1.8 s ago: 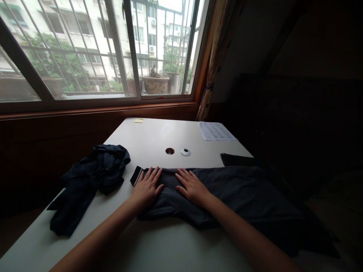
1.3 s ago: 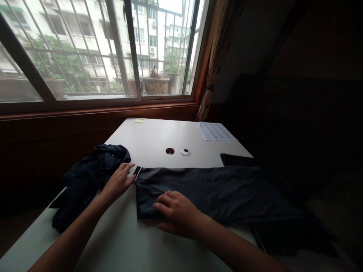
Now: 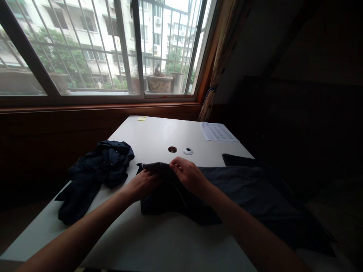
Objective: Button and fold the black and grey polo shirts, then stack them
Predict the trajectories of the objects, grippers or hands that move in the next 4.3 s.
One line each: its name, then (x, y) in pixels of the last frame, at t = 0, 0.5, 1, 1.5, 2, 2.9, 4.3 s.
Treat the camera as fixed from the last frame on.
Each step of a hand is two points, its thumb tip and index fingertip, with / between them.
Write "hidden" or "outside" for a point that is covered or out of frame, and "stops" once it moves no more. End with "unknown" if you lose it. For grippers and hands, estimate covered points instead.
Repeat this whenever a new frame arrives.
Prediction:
grey polo shirt with white piping: (214, 193) (216, 194) (213, 192) (213, 191) (213, 191) (202, 190) (204, 192)
left hand: (157, 184)/(167, 181) (164, 167)/(166, 160) (164, 154)/(169, 155) (167, 153)/(172, 155) (164, 153)/(170, 154) (162, 170)/(158, 164) (157, 167)/(155, 167)
right hand: (172, 165)/(171, 168) (172, 164)/(171, 167) (165, 180)/(160, 172) (158, 167)/(155, 162) (156, 161)/(156, 157) (177, 141)/(175, 142) (179, 141)/(176, 141)

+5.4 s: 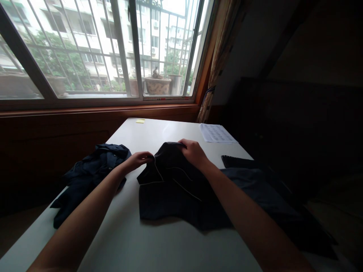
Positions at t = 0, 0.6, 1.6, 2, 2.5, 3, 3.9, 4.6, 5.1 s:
grey polo shirt with white piping: (204, 196) (204, 196) (203, 196) (203, 196) (204, 198) (204, 198) (204, 195) (210, 190) (208, 196)
left hand: (153, 160)/(153, 159) (148, 158)/(149, 155) (156, 163)/(159, 162) (159, 157)/(159, 152) (161, 170)/(165, 168) (170, 168)/(169, 164) (158, 153)/(156, 154) (158, 152)/(155, 155) (156, 150)/(154, 154)
right hand: (178, 146)/(175, 145) (179, 146)/(177, 145) (179, 147)/(175, 147) (178, 148)/(175, 147) (180, 148)/(175, 147) (180, 148)/(175, 148) (179, 143)/(177, 143) (157, 164)/(162, 157) (168, 160)/(167, 158)

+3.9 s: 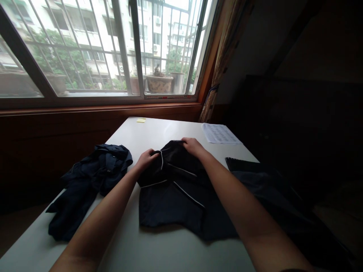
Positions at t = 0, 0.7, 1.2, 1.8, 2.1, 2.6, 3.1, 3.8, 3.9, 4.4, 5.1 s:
grey polo shirt with white piping: (207, 200) (214, 196) (212, 201) (211, 202) (214, 202) (216, 202) (217, 202) (218, 202) (219, 202) (218, 199) (212, 202)
left hand: (160, 154)/(157, 156) (159, 153)/(156, 156) (157, 151)/(155, 156) (155, 154)/(154, 154) (159, 153)/(161, 151) (178, 154)/(180, 150) (176, 149)/(177, 149) (176, 144)/(179, 145) (176, 144)/(178, 145) (160, 192)/(171, 195) (149, 225)/(156, 225)
right hand: (181, 144)/(179, 145) (158, 167)/(163, 159) (169, 162)/(168, 160) (184, 160)/(184, 161) (205, 168)/(204, 164) (224, 177)/(221, 175) (233, 174)/(232, 176) (202, 163)/(201, 162) (203, 162)/(201, 161) (206, 201)/(198, 194) (246, 210)/(238, 207)

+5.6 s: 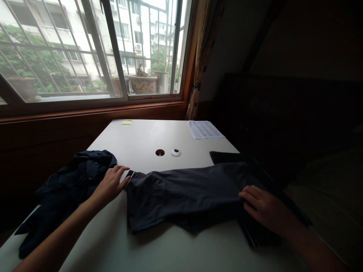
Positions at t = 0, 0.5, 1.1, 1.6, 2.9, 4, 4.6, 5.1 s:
grey polo shirt with white piping: (197, 196) (197, 197) (198, 197) (198, 192) (197, 196) (164, 196) (162, 197) (161, 198)
left hand: (131, 178)/(131, 171) (132, 170)/(129, 172) (134, 197)/(136, 193) (130, 216)/(138, 217) (140, 182)/(136, 170) (105, 223)/(116, 213) (75, 225)/(91, 223) (93, 223)/(93, 223)
right hand: (246, 201)/(238, 197) (244, 203)/(237, 199) (234, 208)/(226, 202) (191, 212)/(186, 214) (263, 184)/(263, 186) (230, 193)/(229, 186) (233, 194)/(232, 186) (232, 206)/(225, 198)

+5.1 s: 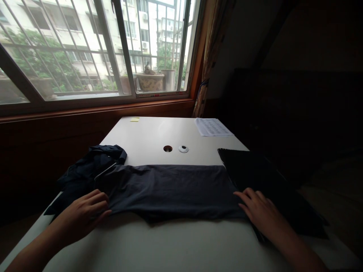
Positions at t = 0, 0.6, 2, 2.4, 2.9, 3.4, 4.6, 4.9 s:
grey polo shirt with white piping: (170, 191) (168, 192) (166, 193) (167, 192) (167, 192) (167, 192) (161, 211) (161, 211)
left hand: (109, 209)/(110, 209) (119, 165)/(116, 162) (130, 175)/(129, 162) (140, 190)/(146, 178) (142, 225)/(159, 219) (130, 214)/(144, 209) (89, 182)/(86, 183) (103, 180)/(104, 173)
right hand: (241, 203)/(234, 195) (185, 168)/(181, 163) (184, 181)/(182, 167) (200, 184)/(197, 169) (210, 209)/(203, 190) (229, 218)/(221, 209) (188, 177)/(191, 178) (189, 176)/(193, 177)

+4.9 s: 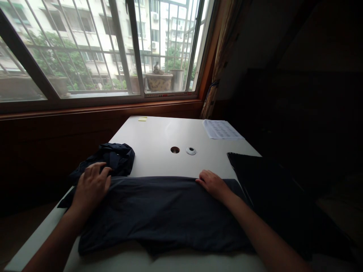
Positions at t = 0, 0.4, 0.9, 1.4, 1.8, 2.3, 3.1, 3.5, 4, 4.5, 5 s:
grey polo shirt with white piping: (167, 213) (168, 212) (169, 212) (172, 211) (174, 202) (173, 199) (171, 199) (172, 199) (169, 200) (172, 204) (173, 212)
left hand: (112, 177)/(113, 171) (154, 199)/(159, 184) (145, 202)/(152, 187) (148, 186)/(152, 176) (153, 177)/(158, 168) (158, 186)/(164, 180) (166, 228)/(166, 227) (165, 229)/(164, 234) (169, 236)/(170, 233) (168, 242)/(173, 244) (191, 182)/(191, 178)
right hand: (197, 179)/(200, 181) (204, 175)/(204, 175) (218, 173)/(223, 178) (231, 180)/(231, 176) (228, 157)/(230, 153) (237, 182)/(234, 175) (253, 206)/(249, 210) (262, 211)/(254, 211) (259, 214)/(246, 209) (269, 206)/(259, 200) (256, 203)/(257, 207)

